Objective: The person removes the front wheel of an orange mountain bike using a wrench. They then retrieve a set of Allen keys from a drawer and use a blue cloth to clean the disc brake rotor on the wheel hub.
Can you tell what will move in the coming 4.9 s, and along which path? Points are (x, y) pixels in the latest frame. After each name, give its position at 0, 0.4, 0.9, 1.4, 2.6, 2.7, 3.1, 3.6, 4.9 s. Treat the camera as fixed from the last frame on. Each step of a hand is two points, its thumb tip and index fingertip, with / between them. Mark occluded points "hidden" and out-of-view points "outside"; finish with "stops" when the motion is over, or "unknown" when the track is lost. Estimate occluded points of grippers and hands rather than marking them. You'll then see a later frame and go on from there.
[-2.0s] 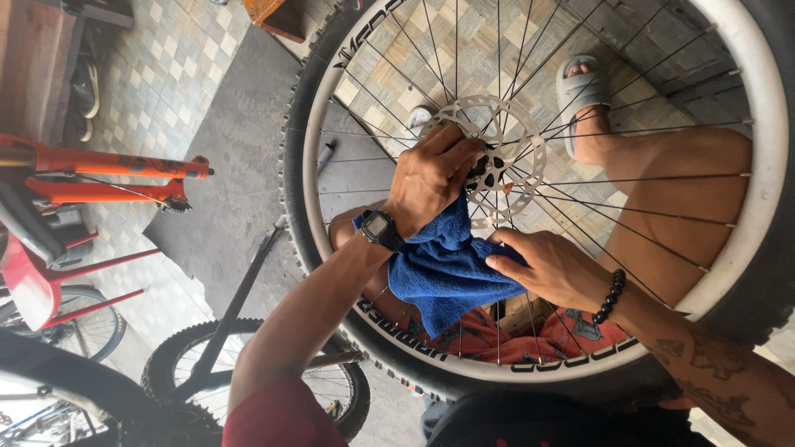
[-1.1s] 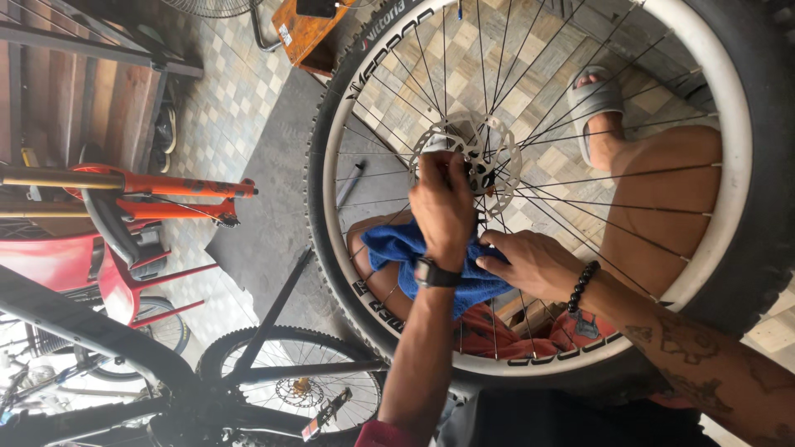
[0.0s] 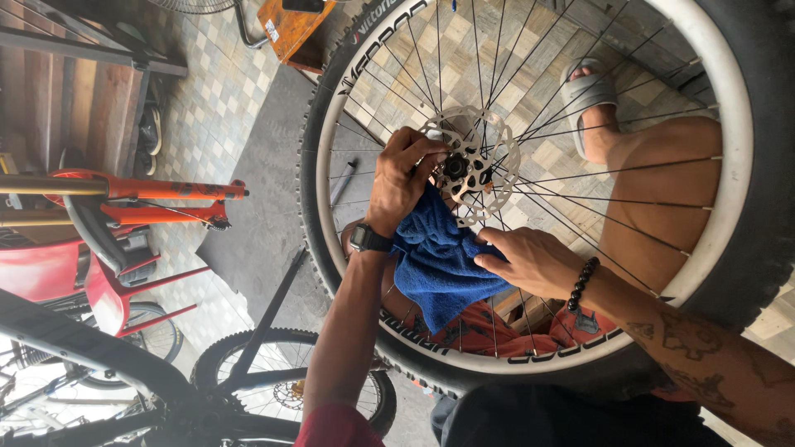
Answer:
blue cloth: (440, 261) (443, 268) (452, 272) (443, 266) (448, 256) (449, 271) (454, 290) (462, 296) (462, 296)
small silver Allen key: hidden hidden hidden hidden (404, 149) (401, 162) (413, 160) (429, 155) hidden
left hand: (443, 152)/(445, 143) (445, 153)/(433, 147) (444, 148)/(437, 156) (431, 167)/(429, 161) (402, 156)/(400, 148) (404, 161)/(402, 151) (417, 160)/(410, 149) (423, 151)/(423, 151) (420, 150)/(420, 150)
right hand: (479, 262)/(488, 240) (480, 261)/(487, 242) (479, 263)/(484, 241) (478, 262)/(484, 242) (480, 284)/(481, 276) (496, 322)/(490, 318) (503, 344)/(504, 332) (446, 177)/(446, 158) (429, 165)/(436, 153)

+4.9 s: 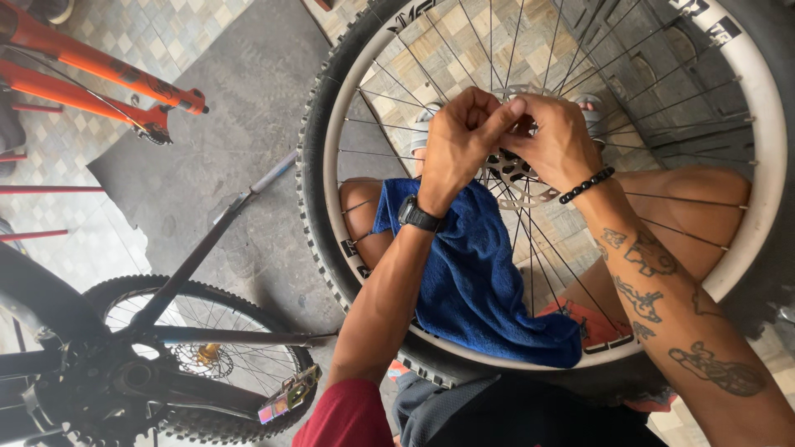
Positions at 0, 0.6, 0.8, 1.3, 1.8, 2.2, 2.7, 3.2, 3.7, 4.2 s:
small silver Allen key: hidden (488, 112) (489, 124) (493, 128) (503, 137) (510, 137) (519, 136) (529, 136) (512, 138) (512, 123)
left hand: (517, 110)/(505, 112) (504, 130)/(498, 115) (508, 130)/(495, 119) (502, 138)/(498, 126) (505, 146)/(503, 129) (530, 145)/(527, 134) (534, 130)/(524, 143) (529, 142)/(543, 134) (515, 131)/(519, 136) (513, 130)/(510, 145)
right hand: (501, 132)/(513, 122) (500, 135)/(511, 121) (499, 141)/(511, 123) (509, 139)/(503, 120) (517, 149)/(511, 128) (510, 150)/(522, 146) (518, 153)/(522, 147) (515, 151)/(524, 141) (509, 163)/(520, 148) (525, 151)/(526, 127)

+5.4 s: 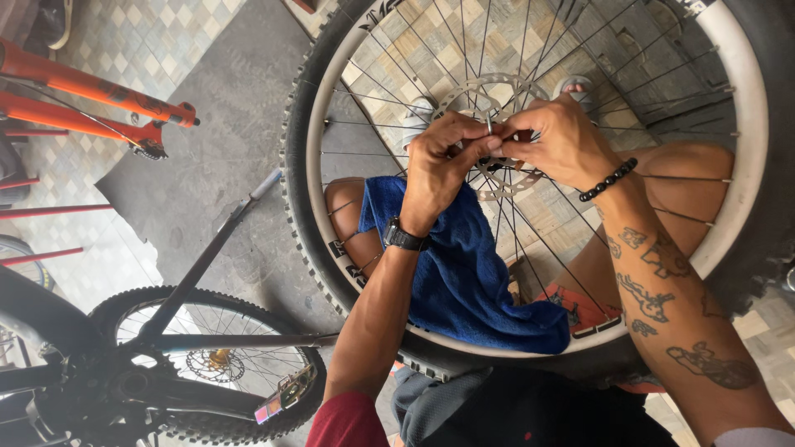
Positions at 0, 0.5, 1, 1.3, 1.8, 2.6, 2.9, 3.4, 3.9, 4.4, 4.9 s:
small silver Allen key: (489, 127) (489, 132) (489, 130) (481, 116) (479, 121) (475, 128) (501, 140) (504, 120) (511, 109) hidden hidden
left hand: (494, 141)/(493, 129) (494, 139)/(491, 123) (500, 145)/(489, 133) (494, 119)/(499, 141) (478, 121)/(500, 127) (491, 125)/(492, 136) (489, 128)/(495, 141) (492, 126)/(500, 123) (513, 116)/(509, 95) (514, 115)/(493, 113) (508, 98)/(517, 115)
right hand: (498, 147)/(496, 134) (501, 148)/(499, 137) (497, 147)/(494, 134) (494, 155)/(491, 134) (498, 148)/(499, 124) (490, 153)/(502, 137) (500, 156)/(493, 133) (499, 146)/(500, 140) (508, 137)/(508, 128) (506, 137)/(507, 127) (515, 142)/(517, 127)

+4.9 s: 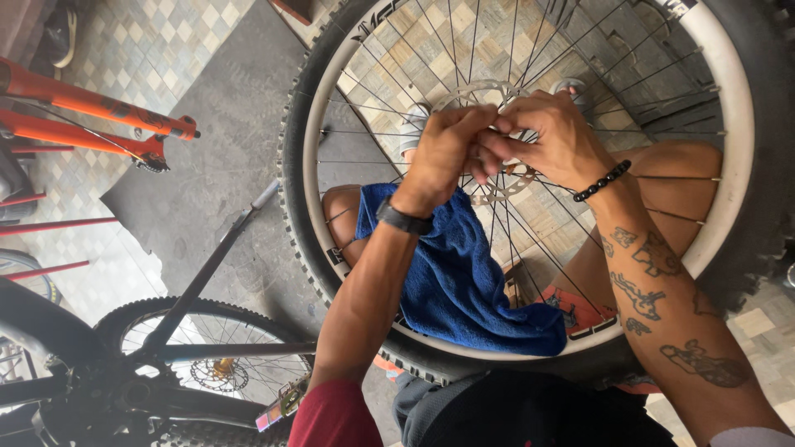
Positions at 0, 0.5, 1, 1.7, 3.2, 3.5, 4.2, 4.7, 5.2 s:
small silver Allen key: hidden hidden (499, 124) (492, 130) hidden hidden (500, 116) (502, 109) (504, 102)
left hand: (491, 106)/(501, 122) (479, 115)/(498, 122) (487, 121)/(495, 123) (505, 140)/(491, 131) (503, 112)/(485, 105) (493, 121)/(507, 110) (489, 85)/(499, 107) (487, 90)/(497, 100) (481, 85)/(494, 97)
right hand: (502, 148)/(504, 134) (505, 140)/(506, 132) (492, 148)/(505, 125) (496, 145)/(508, 130) (492, 132)/(500, 124) (493, 134)/(505, 132) (498, 130)/(504, 120) (502, 128)/(503, 123) (498, 124)/(509, 105)

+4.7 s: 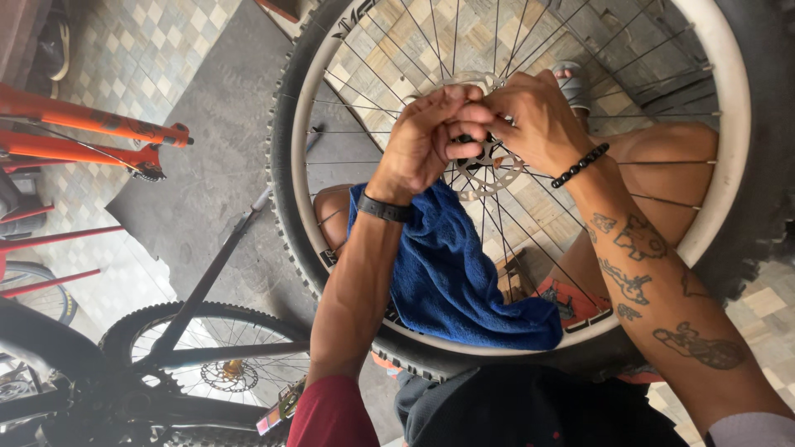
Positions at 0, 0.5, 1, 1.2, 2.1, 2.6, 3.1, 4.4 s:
small silver Allen key: (479, 105) (480, 98) (482, 91) (482, 83) (457, 102) (455, 102) hidden hidden
left hand: (461, 87)/(474, 95) (455, 82)/(470, 93) (470, 88)/(475, 98) (474, 91)/(476, 109) (453, 111)/(448, 100) (456, 112)/(447, 96) (453, 104)/(442, 111) (454, 95)/(464, 99)
right hand: (484, 122)/(485, 117) (479, 119)/(488, 99) (474, 123)/(481, 103) (474, 122)/(488, 110) (464, 120)/(469, 115) (459, 121)/(467, 115) (456, 121)/(461, 114) (472, 122)/(476, 124)

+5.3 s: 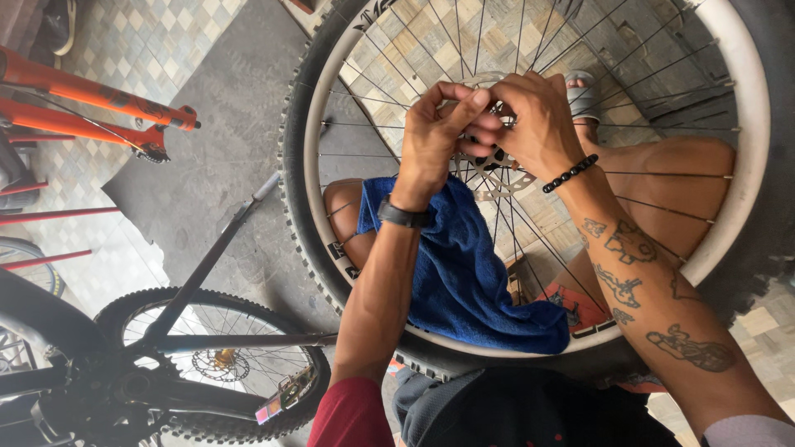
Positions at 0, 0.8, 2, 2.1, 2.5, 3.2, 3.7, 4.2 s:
small silver Allen key: (482, 92) (477, 101) (452, 92) (445, 90) (452, 100) (437, 106) (432, 132) (472, 131)
left hand: (474, 87)/(479, 96) (487, 111)/(481, 97) (476, 109)/(474, 99) (468, 108)/(465, 100) (463, 120)/(461, 100) (460, 112)/(450, 106) (452, 136)/(445, 126) (473, 136)/(456, 136)
right hand: (482, 118)/(488, 104) (477, 122)/(484, 78) (477, 123)/(486, 110) (476, 124)/(482, 111) (502, 86)/(504, 80) (467, 128)/(483, 121) (556, 65)/(544, 66) (476, 149)/(488, 136)

